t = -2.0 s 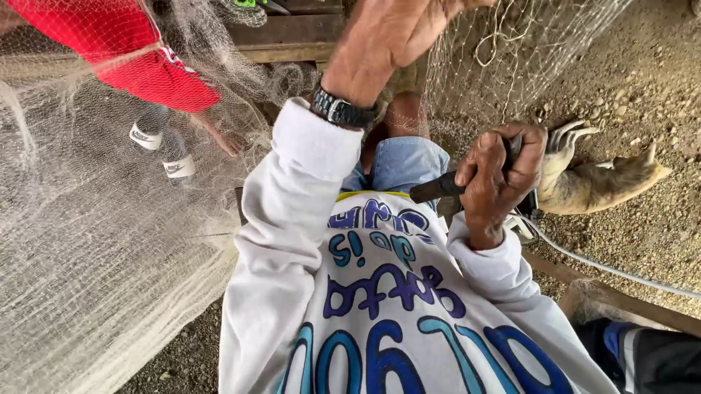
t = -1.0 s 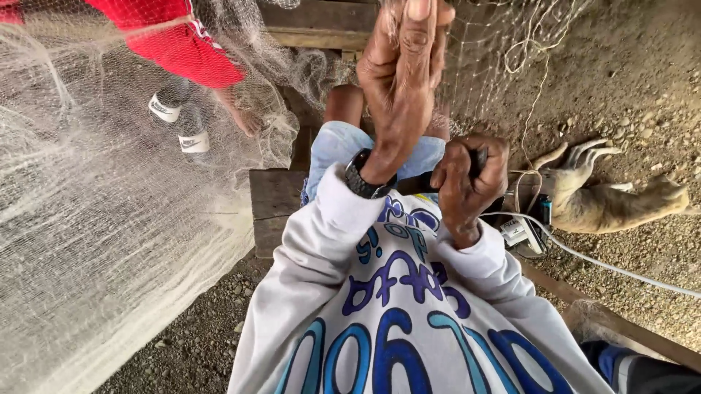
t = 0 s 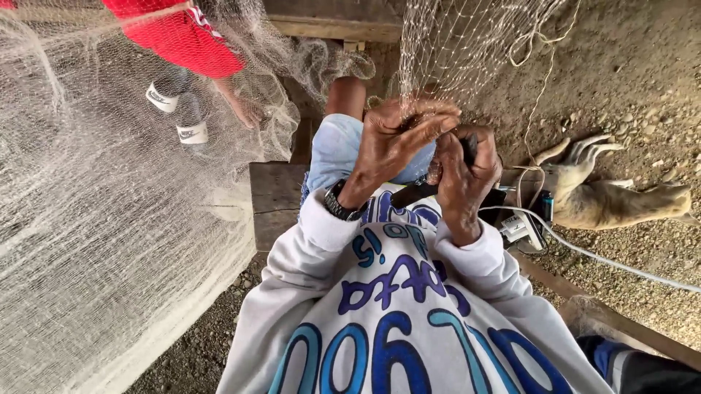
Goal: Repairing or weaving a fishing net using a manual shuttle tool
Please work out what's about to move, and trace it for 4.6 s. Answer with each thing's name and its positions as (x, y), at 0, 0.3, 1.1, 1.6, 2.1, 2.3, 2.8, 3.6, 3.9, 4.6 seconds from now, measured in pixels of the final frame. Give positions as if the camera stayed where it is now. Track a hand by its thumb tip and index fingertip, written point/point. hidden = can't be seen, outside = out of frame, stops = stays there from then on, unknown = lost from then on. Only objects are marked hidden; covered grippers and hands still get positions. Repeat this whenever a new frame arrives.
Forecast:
black-handled net tool: (425, 188) (422, 187) (464, 247) (460, 211) (463, 211) (464, 211) (467, 211) (475, 213) (486, 214) (487, 212)
white fishing net: (460, 49) (460, 50) (449, 52) (442, 55) (443, 57) (444, 57) (447, 58) (450, 60) (453, 61) (455, 58)
left hand: (391, 101)/(432, 85) (386, 114)/(442, 104) (355, 123)/(399, 104) (385, 137)/(392, 109) (424, 135)/(420, 125) (431, 132)/(433, 131) (437, 132)/(437, 122) (430, 131)/(433, 120) (433, 133)/(435, 123) (381, 111)/(444, 119)
right hand: (451, 139)/(449, 136) (439, 138)/(447, 123) (470, 184)/(454, 172) (449, 141)/(435, 108) (454, 141)/(441, 112) (455, 139)/(442, 111) (456, 136)/(444, 113) (461, 135)/(450, 115) (466, 135)/(450, 119) (468, 137)/(455, 118)

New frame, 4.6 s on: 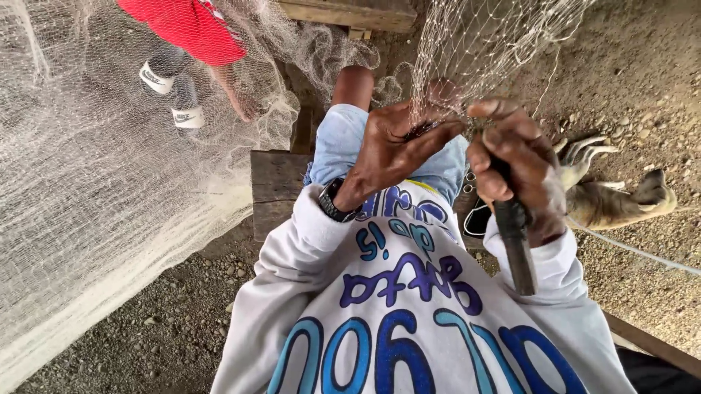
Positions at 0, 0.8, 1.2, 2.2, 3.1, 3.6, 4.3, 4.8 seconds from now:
black-handled net tool: (509, 213) (498, 217) (497, 216) (516, 216) (502, 216) (535, 190) (502, 217) (502, 216)
left hand: (398, 104)/(461, 115) (408, 116)/(422, 87) (432, 129)/(430, 103) (452, 116)/(464, 129) (456, 131)/(453, 120) (449, 138)/(410, 155) (442, 142)/(436, 144) (458, 135)/(446, 139)
right hand: (494, 136)/(481, 116) (482, 136)/(469, 119) (482, 136)/(468, 118) (498, 138)/(496, 125) (483, 134)/(469, 117) (539, 106)/(529, 92) (482, 136)/(467, 117) (487, 132)/(473, 114)

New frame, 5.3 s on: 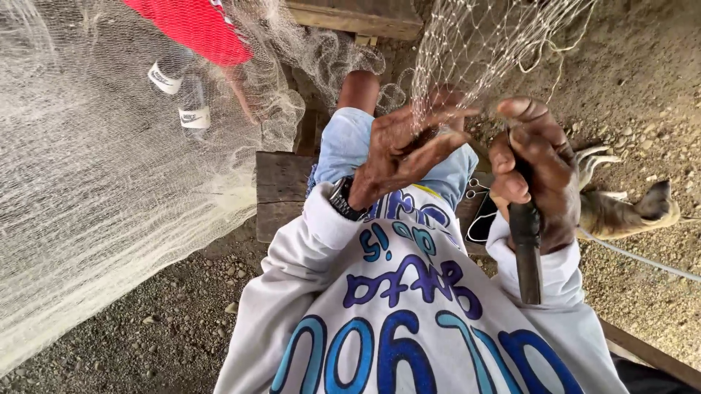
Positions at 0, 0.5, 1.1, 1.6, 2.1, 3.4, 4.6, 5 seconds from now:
black-handled net tool: (524, 219) (491, 217) (490, 213) (503, 203) (493, 217) (503, 223) (524, 190) (507, 216)
white fishing net: (476, 53) (476, 49) (478, 50) (482, 52) (485, 55) (490, 56) (505, 54) (470, 40)
left hand: (458, 146)/(464, 125) (445, 121)/(452, 118) (445, 115)/(447, 128) (427, 132)/(448, 124) (453, 124)/(459, 120) (457, 136)/(437, 120) (418, 169)/(439, 133) (440, 122)/(446, 106)
right hand: (515, 136)/(505, 113) (480, 135)/(460, 111) (474, 131)/(462, 113) (497, 115)/(485, 103) (481, 140)/(467, 114) (489, 143)/(476, 118) (537, 108)/(524, 88) (503, 134)/(486, 109)

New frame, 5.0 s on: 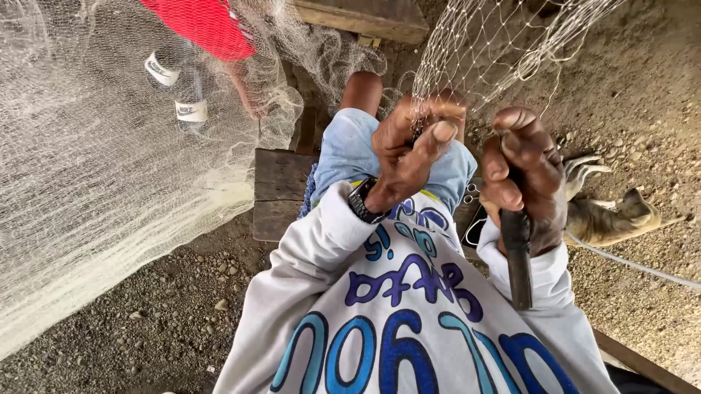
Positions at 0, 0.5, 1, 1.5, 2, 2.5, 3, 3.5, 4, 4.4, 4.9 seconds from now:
black-handled net tool: (515, 224) (492, 221) (491, 220) (495, 222) (517, 190) (486, 193) (484, 206) (472, 191) (458, 183) (452, 186) (447, 197)
white fishing net: (487, 49) (495, 55) (499, 58) (498, 61) (513, 57) (548, 58) (602, 75) (519, 60) (514, 54) (515, 54) (490, 63)
left hand: (452, 129)/(459, 114) (452, 128)/(453, 123) (452, 128)/(452, 125) (454, 126)/(453, 124) (459, 138)/(436, 167) (477, 150)/(483, 142) (584, 28)/(627, 21) (477, 89)/(481, 95) (465, 75)/(477, 66) (467, 57)/(464, 90) (400, 121)/(439, 112)
right hand: (514, 144)/(498, 118) (481, 145)/(464, 118) (480, 139)/(468, 121) (479, 138)/(468, 121) (528, 108)/(520, 91) (509, 136)/(515, 118) (516, 156)/(517, 161) (504, 139)/(504, 146) (491, 141)/(488, 146) (484, 143)/(485, 151) (461, 143)/(459, 143)

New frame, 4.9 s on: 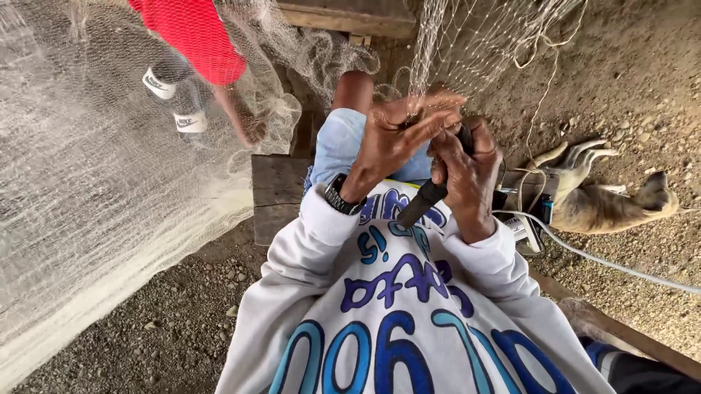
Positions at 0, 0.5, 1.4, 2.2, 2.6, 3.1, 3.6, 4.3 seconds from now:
black-handled net tool: (434, 189) (466, 204) (455, 208) (464, 207) (473, 207) (519, 183) (483, 209) (482, 210)
white fishing net: (471, 49) (462, 41) (456, 47) (458, 51) (461, 52) (465, 51) (466, 52) (466, 56)
left hand: (386, 115)/(423, 103) (384, 113)/(431, 110) (430, 130)/(434, 121) (433, 133)/(434, 124) (432, 129)/(436, 123) (429, 140)/(437, 128) (435, 139)/(436, 132) (439, 133)/(439, 132)
right hand: (443, 133)/(442, 134) (501, 139)/(484, 129) (455, 144)/(438, 113) (452, 131)/(439, 115) (457, 128)/(446, 118) (515, 91)/(506, 84) (461, 129)/(449, 113) (459, 129)/(449, 116)

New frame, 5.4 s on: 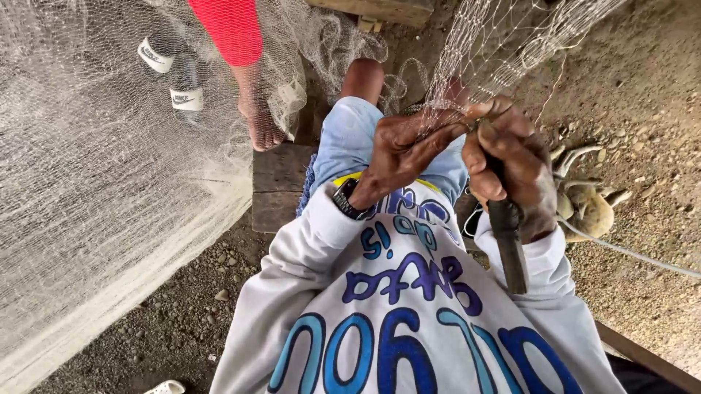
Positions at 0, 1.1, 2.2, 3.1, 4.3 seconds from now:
black-handled net tool: (503, 213) (509, 211) (502, 215) (522, 218) (501, 217)
left hand: (444, 138)/(455, 126) (459, 136)/(461, 127) (457, 130)/(464, 127) stops
right hand: (490, 135)/(487, 131) (490, 122)/(479, 108) (486, 127)/(473, 110) (509, 129)/(498, 114) (485, 132)/(469, 117)

